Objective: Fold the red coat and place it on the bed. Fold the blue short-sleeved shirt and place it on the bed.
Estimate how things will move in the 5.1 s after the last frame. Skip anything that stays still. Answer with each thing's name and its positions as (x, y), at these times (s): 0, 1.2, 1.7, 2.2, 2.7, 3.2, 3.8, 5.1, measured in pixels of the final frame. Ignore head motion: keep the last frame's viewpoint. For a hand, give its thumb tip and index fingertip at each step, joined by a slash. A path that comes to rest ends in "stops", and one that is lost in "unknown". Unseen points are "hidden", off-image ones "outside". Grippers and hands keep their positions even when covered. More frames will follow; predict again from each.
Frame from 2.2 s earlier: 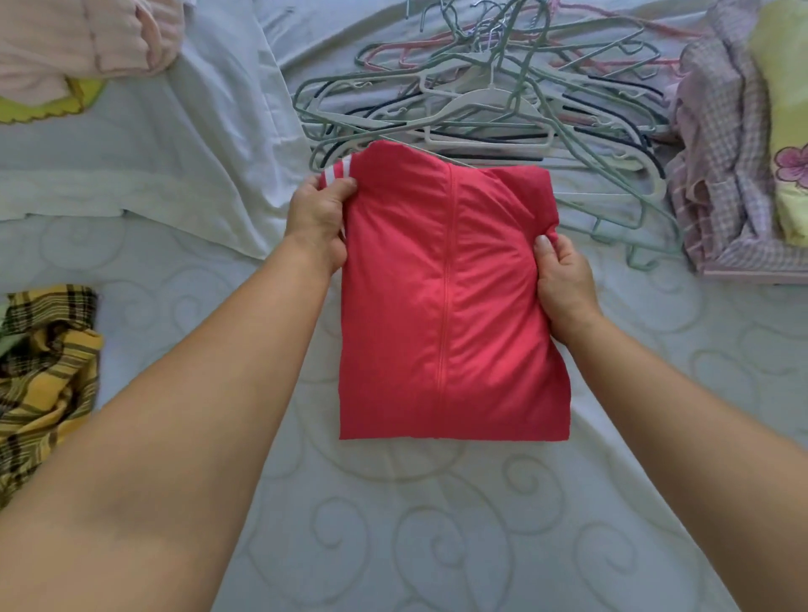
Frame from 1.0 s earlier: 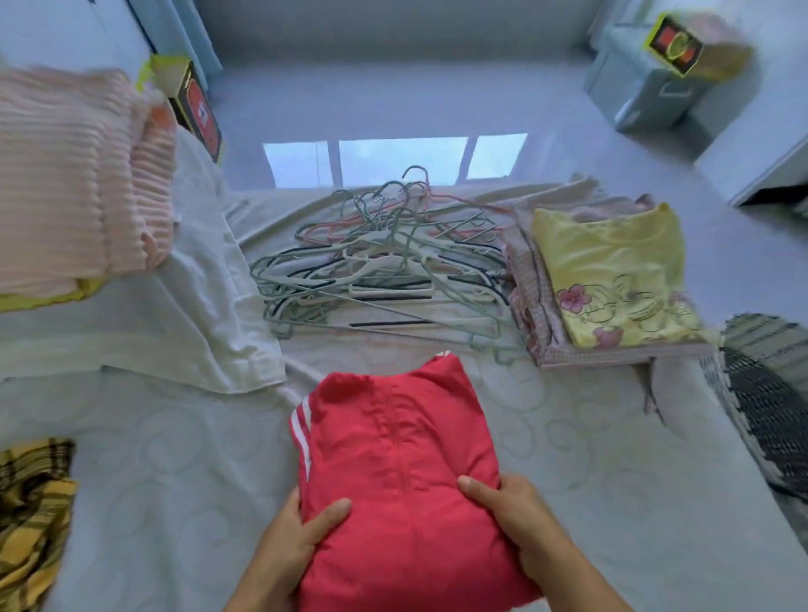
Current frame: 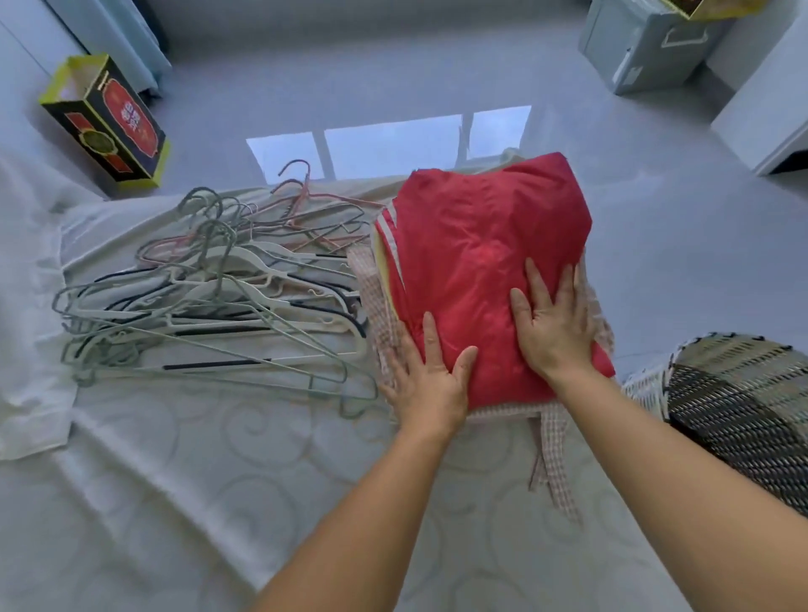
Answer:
red zip coat with white stripes: (490, 278) hidden hidden hidden (513, 261) stops
left hand: (475, 351)/(422, 306) outside outside outside outside unknown
right hand: (512, 289)/(530, 257) outside unknown

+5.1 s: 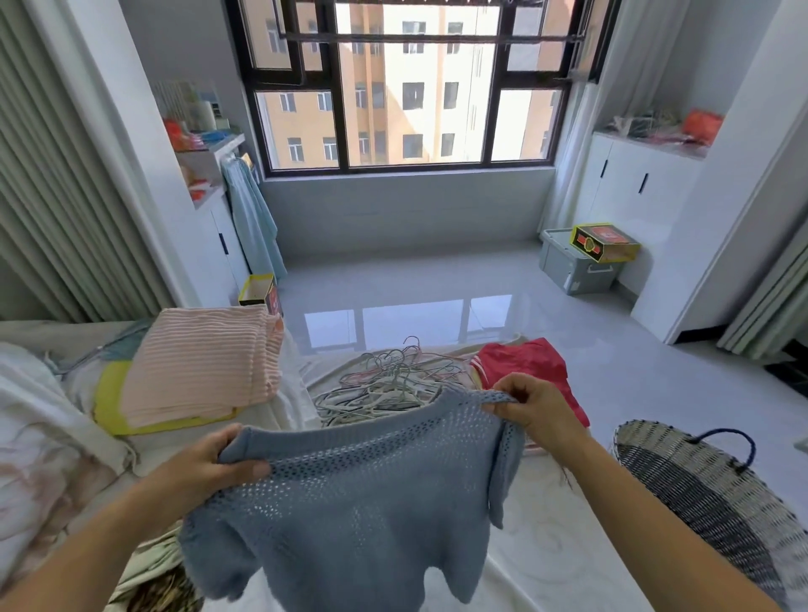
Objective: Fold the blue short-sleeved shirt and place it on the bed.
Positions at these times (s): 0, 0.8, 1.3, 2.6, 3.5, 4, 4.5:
blue knit short-sleeved shirt: (366, 511) (355, 478) (364, 453) (346, 501) (367, 590) hidden hidden
left hand: (267, 490)/(277, 448) (233, 434)/(240, 426) (216, 361)/(232, 360) (189, 462)/(209, 446) outside unknown
right hand: (478, 408)/(489, 404) (467, 364)/(469, 373) (474, 324)/(468, 337) (487, 415)/(495, 428) (446, 572)/(465, 574) unknown

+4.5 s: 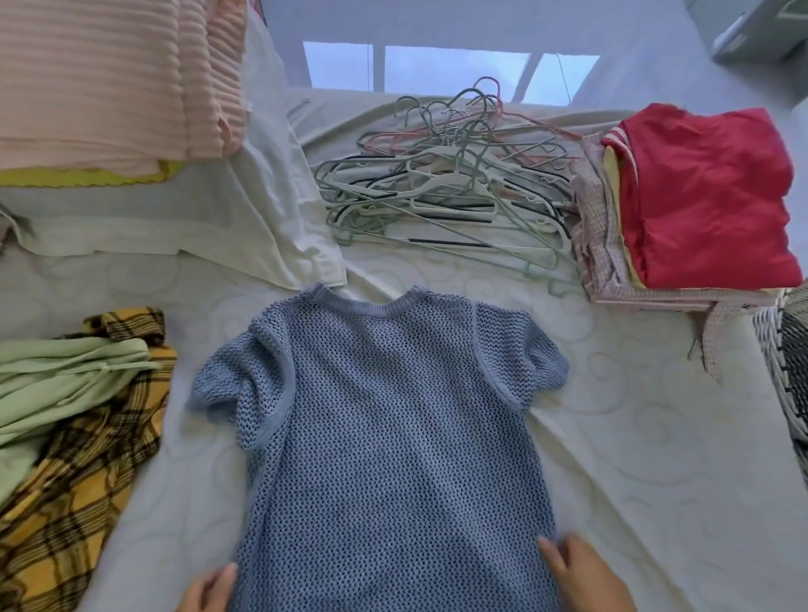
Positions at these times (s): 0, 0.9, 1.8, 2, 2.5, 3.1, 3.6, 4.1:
blue knit short-sleeved shirt: hidden (416, 424) (423, 443) (426, 448) (421, 454) (427, 452) (393, 458) (380, 458)

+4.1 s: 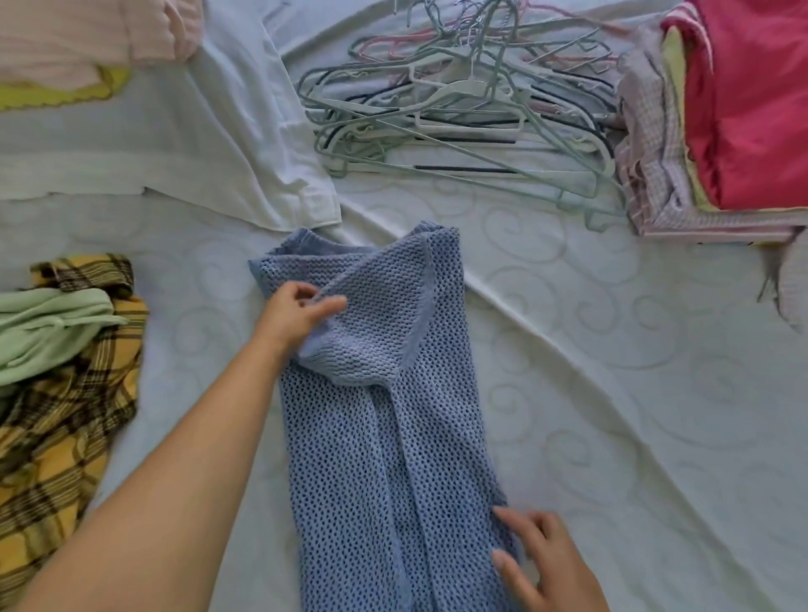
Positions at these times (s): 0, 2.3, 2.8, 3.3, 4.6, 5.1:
blue knit short-sleeved shirt: (385, 423) outside outside hidden hidden hidden
left hand: (344, 304)/(325, 294) outside/(222, 549) unknown
right hand: (489, 547)/(483, 504) outside/(558, 556) unknown

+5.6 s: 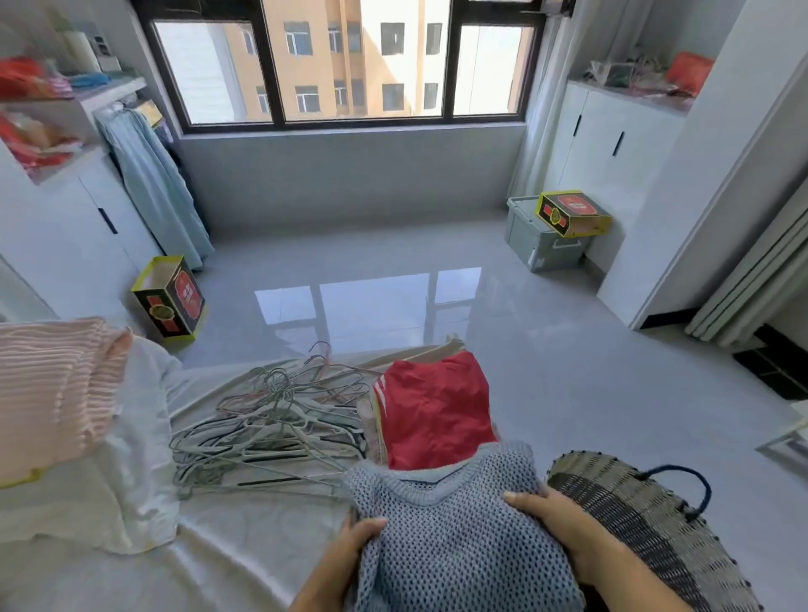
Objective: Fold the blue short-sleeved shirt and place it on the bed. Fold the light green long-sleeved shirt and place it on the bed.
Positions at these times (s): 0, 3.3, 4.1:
blue knit short-sleeved shirt: (457, 536) hidden outside

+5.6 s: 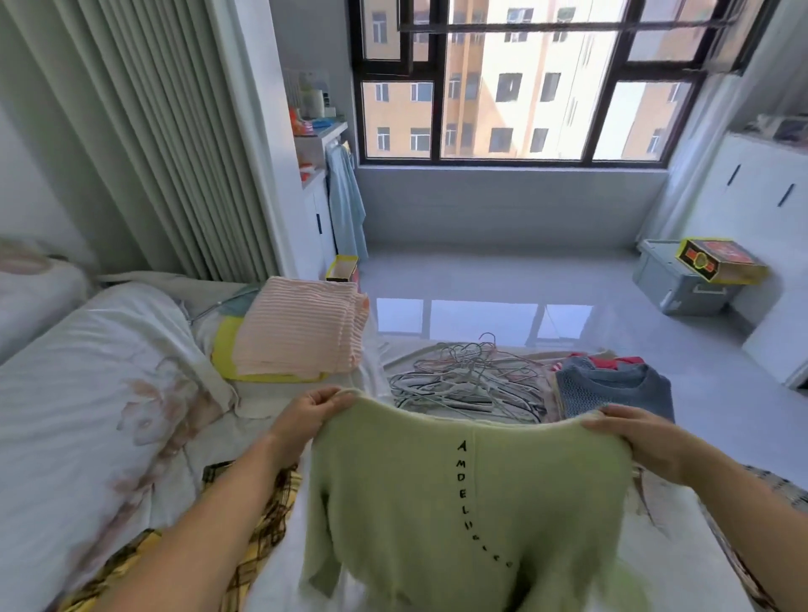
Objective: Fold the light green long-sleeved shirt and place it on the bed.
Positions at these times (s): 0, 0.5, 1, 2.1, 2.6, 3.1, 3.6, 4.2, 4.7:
light green long-sleeved hooded shirt: (467, 511) (471, 408) (481, 447) (487, 452) (472, 288) (442, 461) (440, 547) (440, 540) (441, 540)
left hand: (355, 397)/(362, 400) (370, 303)/(365, 313) (362, 325)/(353, 339) (367, 333)/(365, 339) (361, 184)/(355, 194) (364, 509)/(353, 516) outside (403, 517)/(405, 512) (404, 543)/(397, 544)
right hand: (576, 434)/(580, 435) (606, 359)/(611, 376) (609, 331)/(619, 341) (623, 330)/(619, 344) (611, 189)/(609, 207) (539, 533)/(559, 538) outside (480, 527)/(478, 520) (486, 562)/(492, 557)

